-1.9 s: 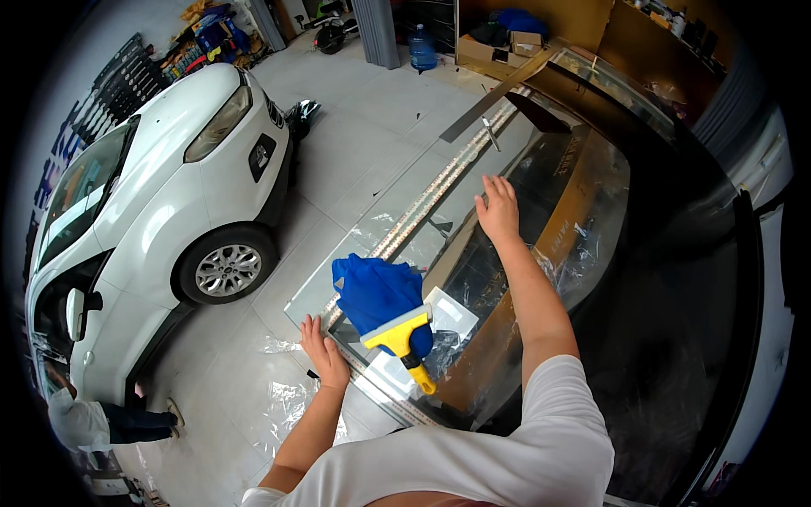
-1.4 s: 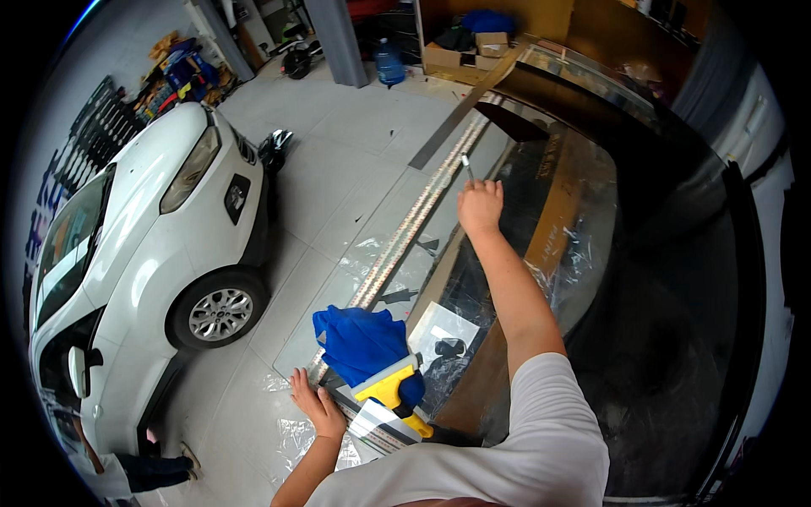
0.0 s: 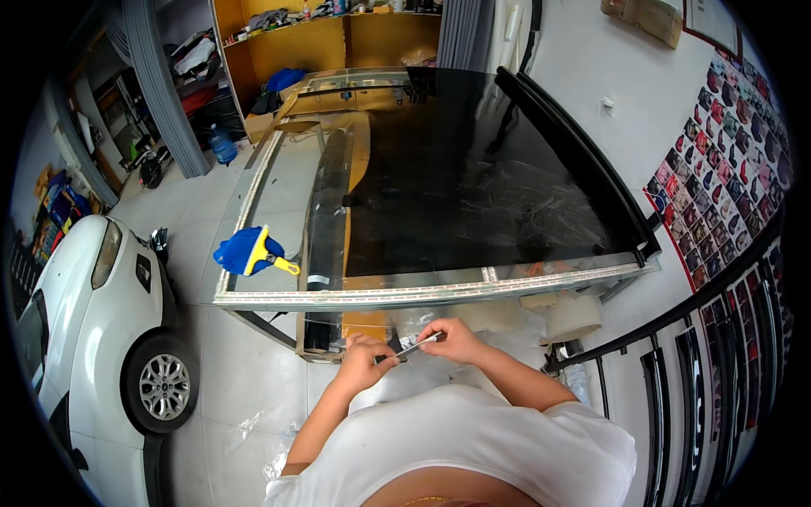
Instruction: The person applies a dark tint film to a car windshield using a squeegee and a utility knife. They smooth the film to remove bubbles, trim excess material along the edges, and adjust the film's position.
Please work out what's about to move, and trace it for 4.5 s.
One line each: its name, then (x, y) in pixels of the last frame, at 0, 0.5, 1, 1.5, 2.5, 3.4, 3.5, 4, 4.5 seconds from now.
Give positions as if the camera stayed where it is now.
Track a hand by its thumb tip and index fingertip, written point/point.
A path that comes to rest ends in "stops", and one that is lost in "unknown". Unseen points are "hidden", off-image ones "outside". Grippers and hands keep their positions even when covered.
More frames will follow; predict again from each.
silver utility knife: (418, 345) (539, 350) (591, 303) (575, 234) (401, 134) (379, 142) (379, 142) (397, 142) (427, 142)
left hand: (396, 363)/(391, 360) (513, 355)/(511, 352) (403, 265)/(385, 257) (377, 219)/(353, 212) (379, 155)/(370, 150) stops
right hand: (422, 349)/(418, 342) (536, 361)/(525, 357) (586, 318)/(582, 323) (580, 249)/(575, 252) (417, 135)/(402, 132) (391, 141)/(378, 141) (391, 140)/(379, 140) (410, 140)/(397, 140) (440, 142)/(428, 141)

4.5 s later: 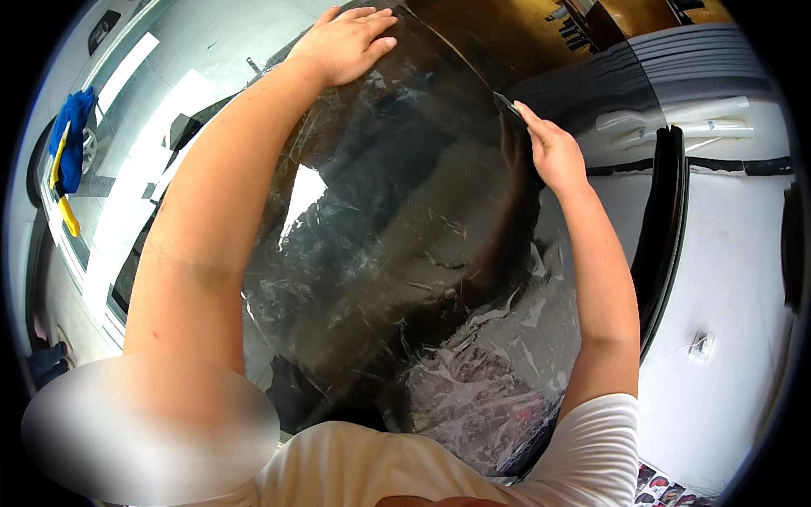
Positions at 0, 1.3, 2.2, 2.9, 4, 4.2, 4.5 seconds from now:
silver utility knife: (511, 108) (577, 262) (585, 348) (586, 365) (582, 366) (580, 367) (583, 361)
dark tint film piece: (387, 241) (387, 241) (387, 241) (387, 241) (378, 255) (388, 264) (398, 278)
left hand: (387, 40)/(391, 16) (348, 26)/(363, 3) (336, 15)/outside (327, 10)/outside (189, 102)/(182, 94) (184, 109)/(174, 106) (160, 92)/(157, 92)
right hand: (532, 130)/(517, 105) (588, 283)/(586, 262) (587, 365)/(593, 346) (585, 382)/(592, 363) stops

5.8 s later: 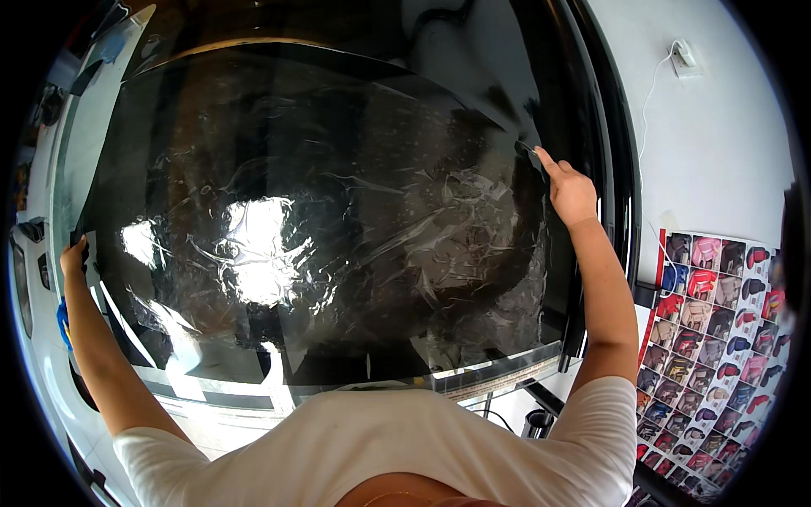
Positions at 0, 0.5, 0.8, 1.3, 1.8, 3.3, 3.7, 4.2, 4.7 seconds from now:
silver utility knife: (531, 152) (533, 156) (533, 157) (539, 157) (531, 151) (555, 191) (559, 231) (561, 283) (560, 318)
dark tint film piece: (317, 215) (323, 213) (337, 216) stops
left hand: (82, 235)/(79, 241) (80, 241)/(72, 247) (80, 236)/(63, 244) (108, 304)/(100, 307) (118, 334)/(106, 329) (122, 329)/(106, 326) (123, 325)/(106, 323) (124, 318)/(107, 318) unknown
right hand: (557, 179)/(538, 147) (555, 177)/(540, 149) (553, 176)/(541, 151) (558, 173)/(544, 152) (552, 166)/(537, 145) (570, 209)/(560, 184) (567, 249)/(565, 224) (565, 303)/(568, 278) (557, 347)/(565, 322)

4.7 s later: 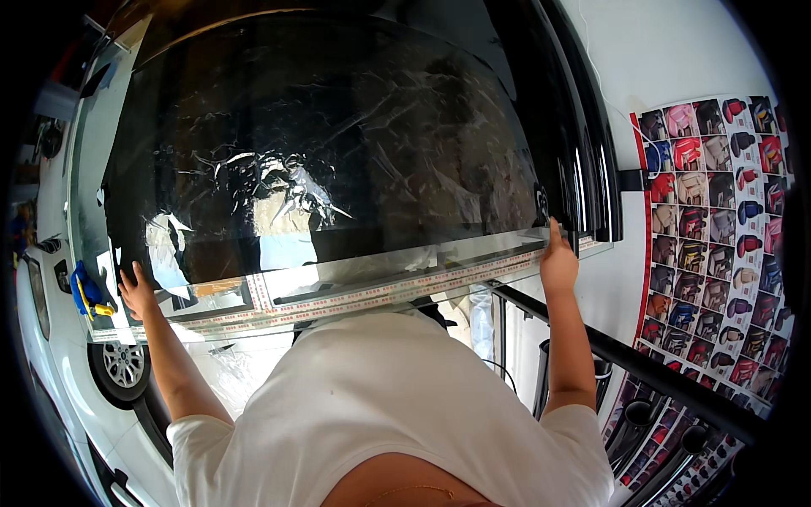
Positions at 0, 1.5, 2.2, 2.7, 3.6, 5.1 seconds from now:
silver utility knife: (547, 215) (511, 209) (504, 115) (503, 96) (489, 73) (460, 55)
dark tint film piece: (317, 139) (317, 139) (289, 129) (274, 134) (271, 143) (252, 176)
right hand: (552, 248)/(554, 218) (498, 220)/(500, 211) (505, 116)/(502, 113) (503, 99)/(505, 94) (489, 74)/(491, 72) (466, 59)/(466, 54)

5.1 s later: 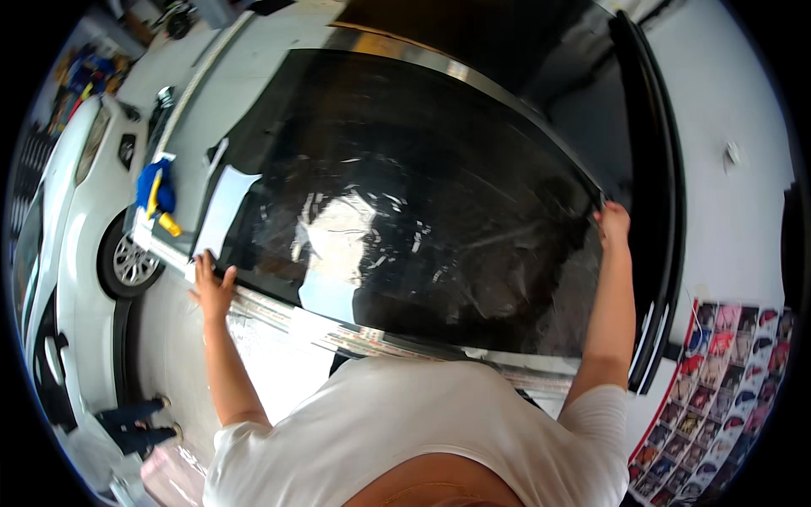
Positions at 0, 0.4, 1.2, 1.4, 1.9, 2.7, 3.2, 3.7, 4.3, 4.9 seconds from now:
silver utility knife: (602, 203) (613, 271) (530, 318) (489, 341) (436, 359) (275, 394) (184, 358) (114, 241) (127, 163) hidden
dark tint film piece: (399, 209) (376, 211) (352, 182) stops
yellow squeegee: (158, 205) (158, 205) (158, 205) (158, 205) (164, 194) (149, 188) (142, 193) stops
blue cloth: (156, 188) (156, 188) (156, 188) (156, 188) (154, 186) (150, 166) stops
left hand: (234, 268)/(206, 248) (234, 254)/(204, 235) (203, 276)/(194, 271) (191, 289)/(181, 283) (195, 194)/(176, 176) (165, 196)/(162, 177) (161, 330)/(164, 327) (106, 248)/(110, 248) (121, 190)/(126, 191) (150, 128)/(154, 133)
right hand: (605, 208)/(607, 204) (610, 276)/(612, 268) (522, 334)/(523, 329) (488, 356)/(485, 356) (426, 370)/(426, 370) (267, 400)/(272, 400) (180, 367)/(185, 365) (112, 254)/(116, 252) (124, 170)/(126, 171) (225, 60)/(234, 49)

